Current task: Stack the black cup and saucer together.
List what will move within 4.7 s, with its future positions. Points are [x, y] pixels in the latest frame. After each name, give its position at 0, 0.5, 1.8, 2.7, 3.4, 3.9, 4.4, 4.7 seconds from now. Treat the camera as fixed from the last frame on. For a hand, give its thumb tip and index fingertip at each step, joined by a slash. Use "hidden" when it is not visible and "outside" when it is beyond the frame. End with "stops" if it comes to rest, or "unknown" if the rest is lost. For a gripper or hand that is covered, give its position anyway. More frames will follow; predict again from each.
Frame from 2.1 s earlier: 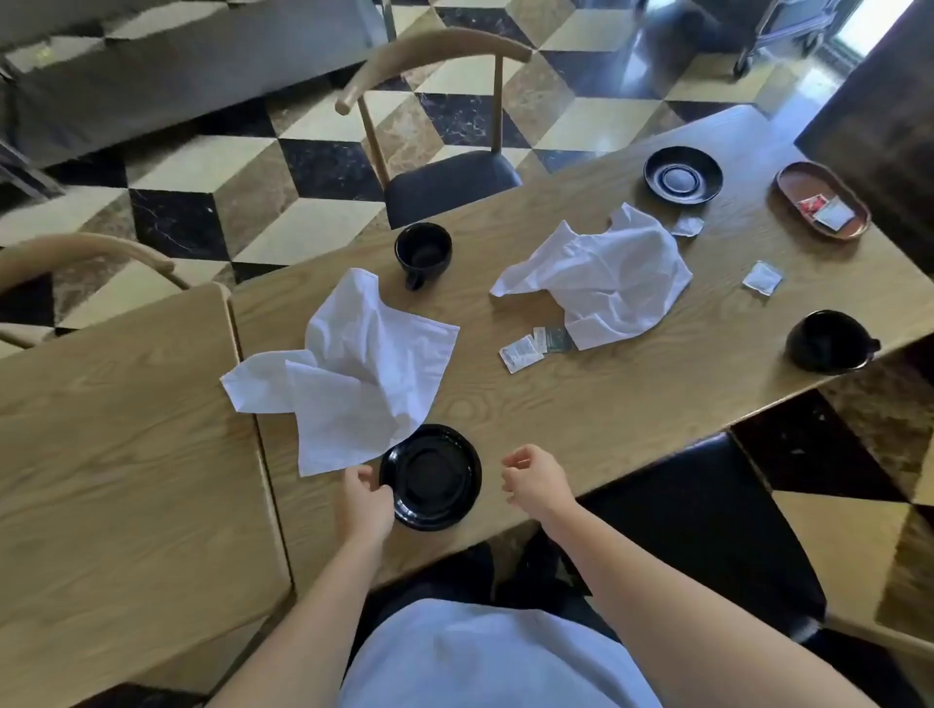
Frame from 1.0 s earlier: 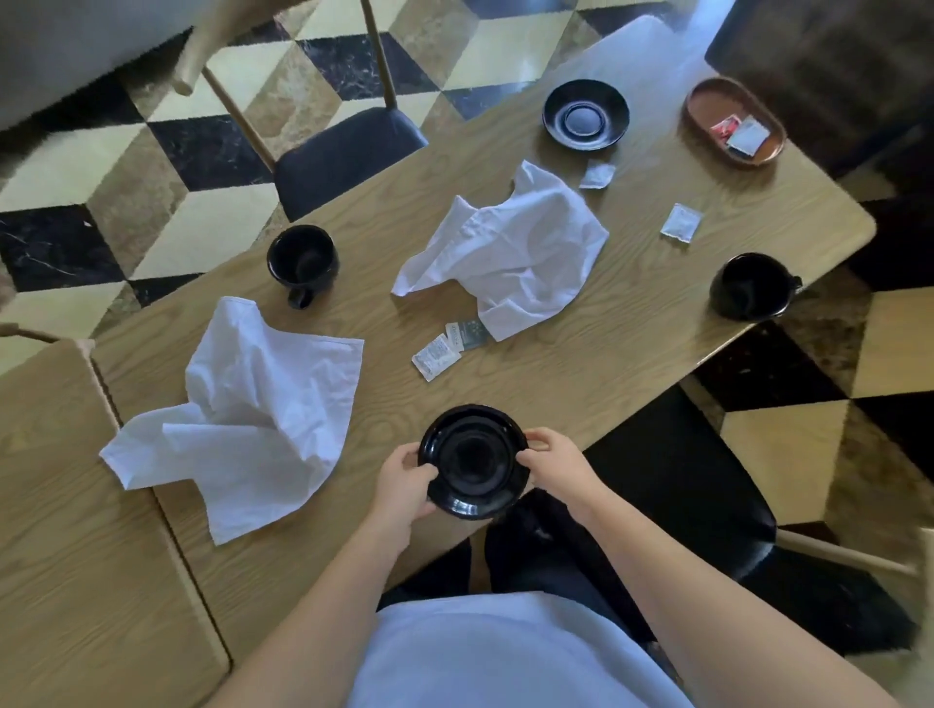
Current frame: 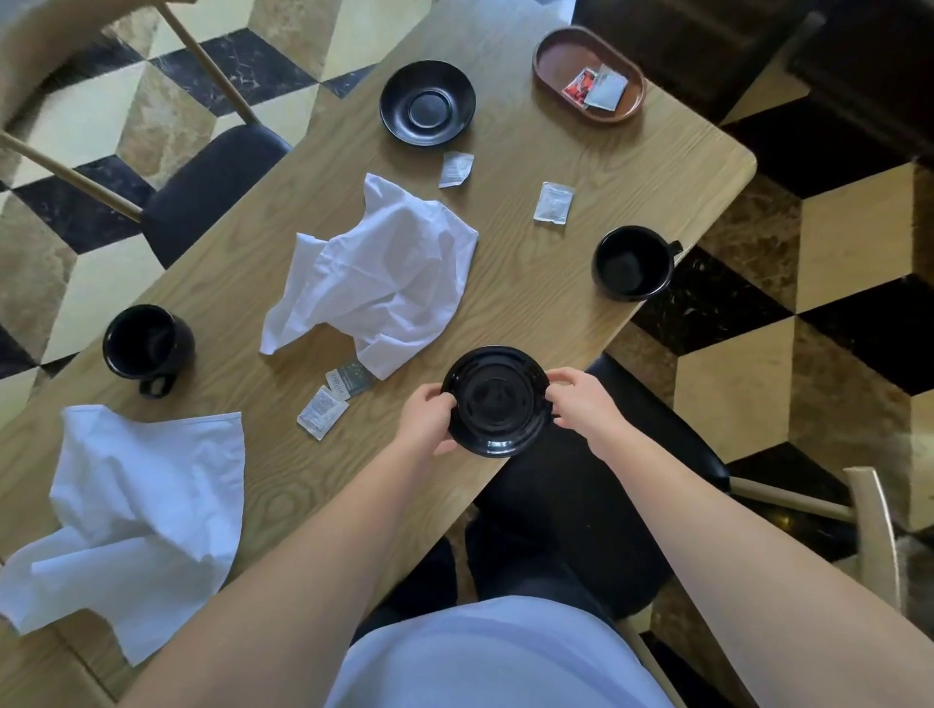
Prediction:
black saucer: [428, 104] [428, 104] [395, 107] [260, 200] stops
left hand: [448, 405]/[452, 389] [437, 396]/[425, 383] [348, 97]/[362, 102] [184, 187]/[219, 212] [339, 363]/[345, 353] [380, 408]/[395, 395] [612, 268]/[602, 251] [596, 284]/[605, 261]
right hand: [547, 391]/[540, 376] [553, 368]/[558, 356] [439, 109]/[430, 97] [295, 181]/[290, 170] [382, 339]/[373, 323] [474, 374]/[466, 364] [669, 277]/[690, 272] [652, 273]/[663, 260]

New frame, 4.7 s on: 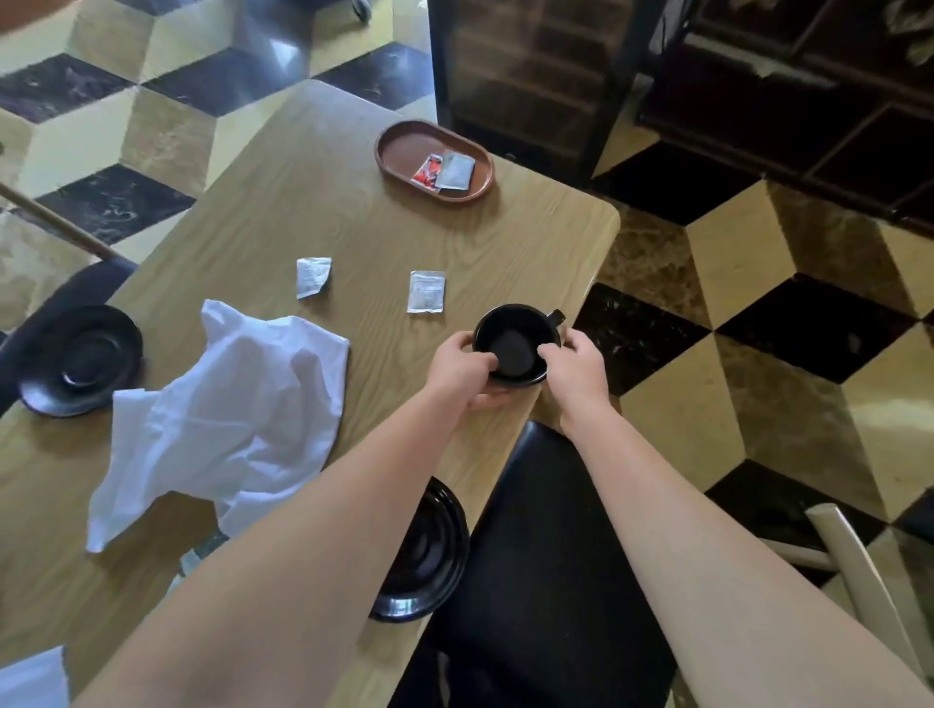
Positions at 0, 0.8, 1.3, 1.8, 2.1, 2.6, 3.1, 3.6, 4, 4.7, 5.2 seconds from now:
black cup: [515, 345] [377, 567] [404, 596] [407, 553] [403, 545] [407, 543] [423, 508] stops
left hand: [488, 371]/[490, 345] [285, 583]/[342, 570] [334, 612]/[372, 601] [352, 556]/[385, 554] [340, 548]/[374, 543] [340, 572]/[365, 559] [119, 652]/[131, 629] outside outside outside outside
right hand: [544, 346]/[554, 327] [426, 516]/[395, 531] [435, 561]/[427, 545] [431, 524]/[430, 513] [423, 516]/[421, 507] [419, 519]/[423, 506] [211, 549]/[219, 528] outside outside outside [59, 375]/[31, 352]

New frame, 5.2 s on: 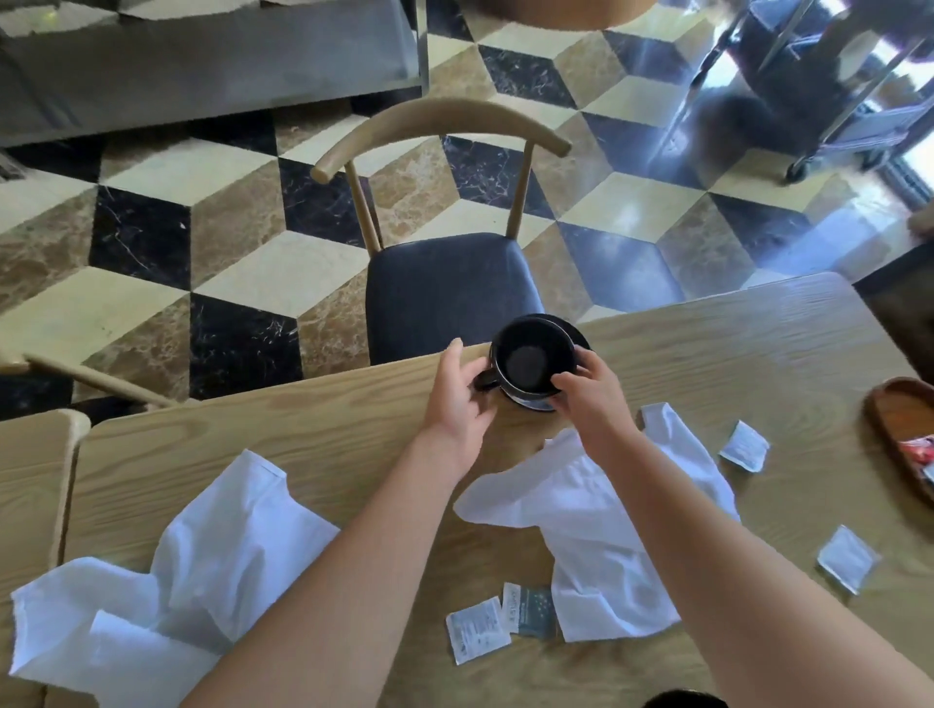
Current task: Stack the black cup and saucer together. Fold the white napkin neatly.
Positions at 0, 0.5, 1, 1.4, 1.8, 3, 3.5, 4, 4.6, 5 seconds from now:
black cup: [533, 358] [559, 348] [549, 349] stops
white cloth napkin: [182, 591] [182, 591] [182, 591] [182, 591] [182, 591] [182, 591] [182, 591] [240, 605] [135, 500] outside
left hand: [464, 344]/[503, 358] [509, 325]/[523, 342] [514, 334]/[531, 341] [503, 373]/[515, 379] [468, 630]/[493, 632] outside outside outside outside unknown
right hand: [557, 387]/[551, 353] [581, 375]/[581, 345] [569, 373]/[571, 347] [584, 400]/[597, 382] [560, 604]/[554, 568] outside outside [331, 619]/[340, 630] [284, 354]/[284, 365] [107, 136]/[121, 145]

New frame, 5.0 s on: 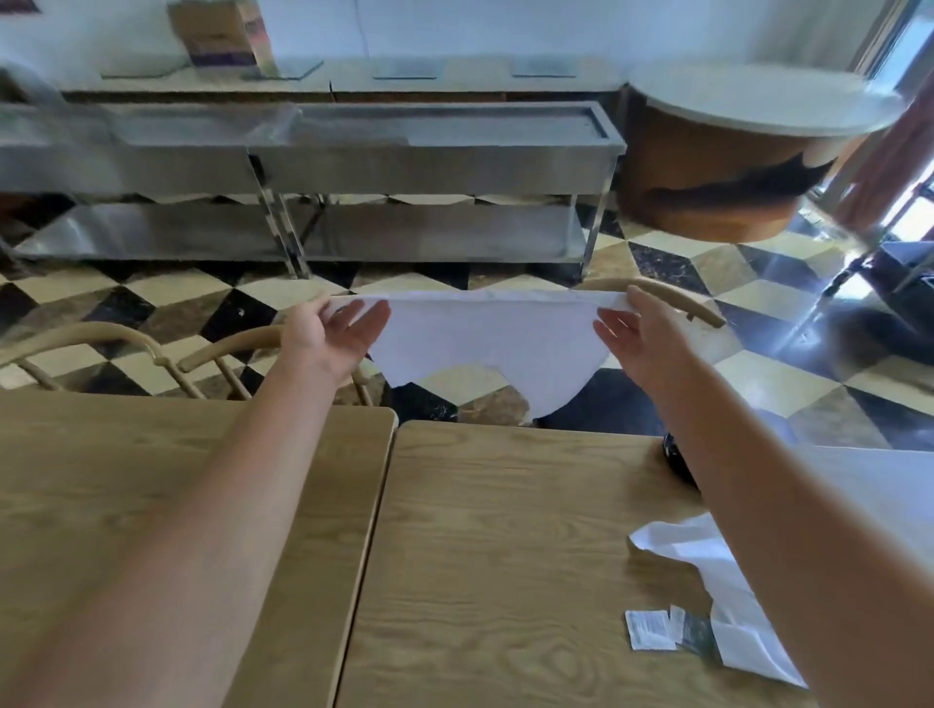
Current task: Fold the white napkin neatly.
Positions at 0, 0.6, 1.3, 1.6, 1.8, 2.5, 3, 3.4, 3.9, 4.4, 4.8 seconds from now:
white cloth napkin: [493, 339] [480, 518] [479, 626] [477, 658] [475, 666] [480, 594] [486, 567] stops
left hand: [329, 302]/[328, 318] [351, 584]/[358, 584] outside outside outside [355, 547]/[354, 554] [380, 508]/[380, 510] [371, 500]/[373, 510] [363, 592]/[350, 597] [388, 620]/[392, 637] [562, 618]/[561, 639]
right hand: [621, 292]/[613, 294] [602, 593]/[597, 593] outside outside outside [609, 590]/[604, 598] [589, 517]/[588, 528] [583, 508]/[595, 519] [598, 587]/[609, 588] [599, 588]/[612, 595] [573, 518]/[575, 501]

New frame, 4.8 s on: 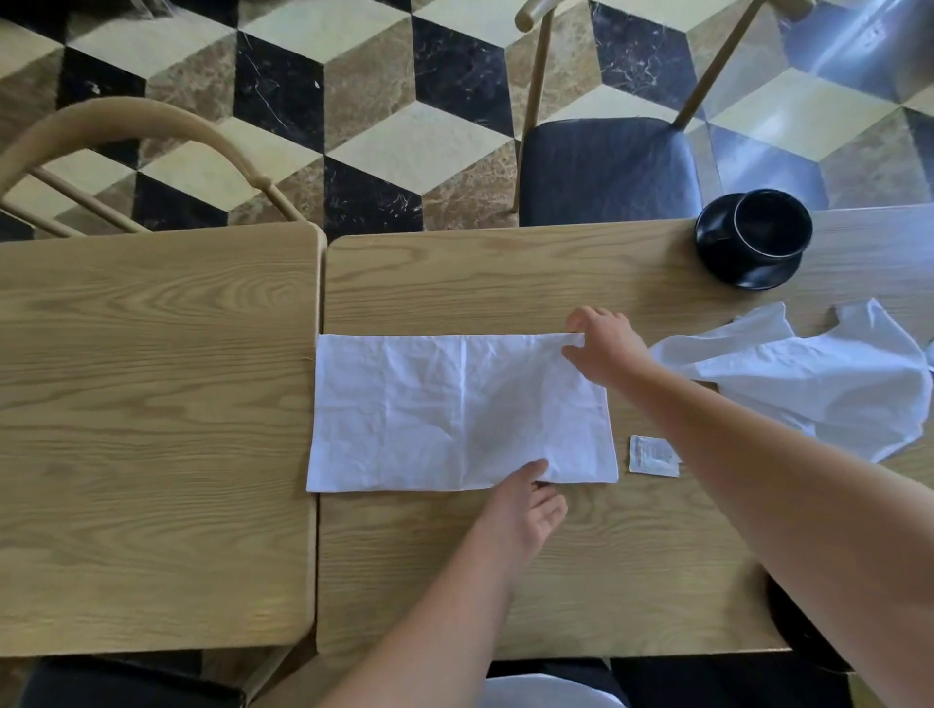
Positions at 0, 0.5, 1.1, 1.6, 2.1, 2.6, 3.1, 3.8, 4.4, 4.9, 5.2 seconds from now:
white cloth napkin: [464, 412] [463, 413] [465, 415] [459, 410] [449, 472] [458, 367] [444, 300] [447, 490] [456, 418] [460, 408] [460, 409]
left hand: [557, 468]/[555, 484] [556, 473]/[556, 475] [573, 478]/[572, 477] [419, 430]/[411, 445] [264, 484]/[247, 518] [305, 261]/[314, 267] [260, 335]/[255, 369] [374, 610]/[363, 601] [360, 380]/[372, 380] [379, 354]/[385, 361] [384, 401]/[376, 412]
right hand: [571, 348]/[572, 324] [570, 354]/[577, 344] [565, 349]/[574, 361] [567, 378]/[578, 399] [610, 407]/[666, 490] [588, 242]/[588, 269] [559, 323]/[561, 345] [524, 592]/[530, 616] [535, 388]/[546, 400] [516, 347]/[513, 356] [528, 394]/[536, 399]

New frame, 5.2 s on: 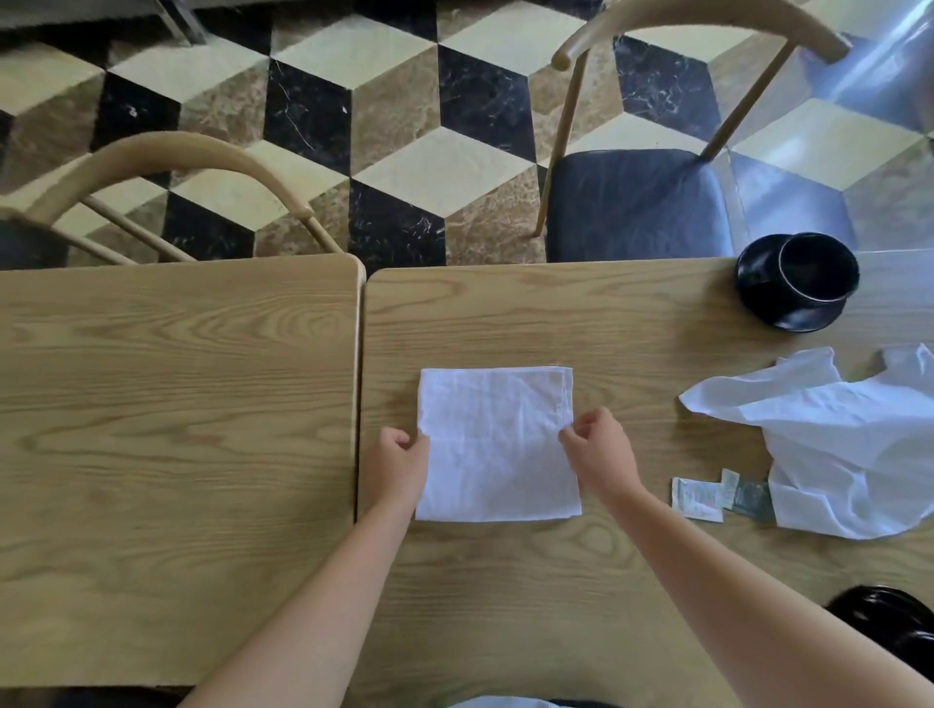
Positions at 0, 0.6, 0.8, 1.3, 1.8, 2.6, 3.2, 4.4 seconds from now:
left hand: [424, 436]/[415, 447] [431, 462]/[431, 476] [442, 459]/[423, 432] [484, 443]/[490, 406] [478, 430]/[463, 387] [487, 462]/[491, 421] [492, 474]/[492, 428] [446, 488]/[449, 479]
right hand: [569, 434]/[577, 438] [570, 460]/[575, 469] [550, 456]/[565, 424] [490, 448]/[496, 409] [504, 452]/[507, 411] [503, 453]/[506, 411] [517, 385]/[514, 346] [556, 400]/[561, 402]

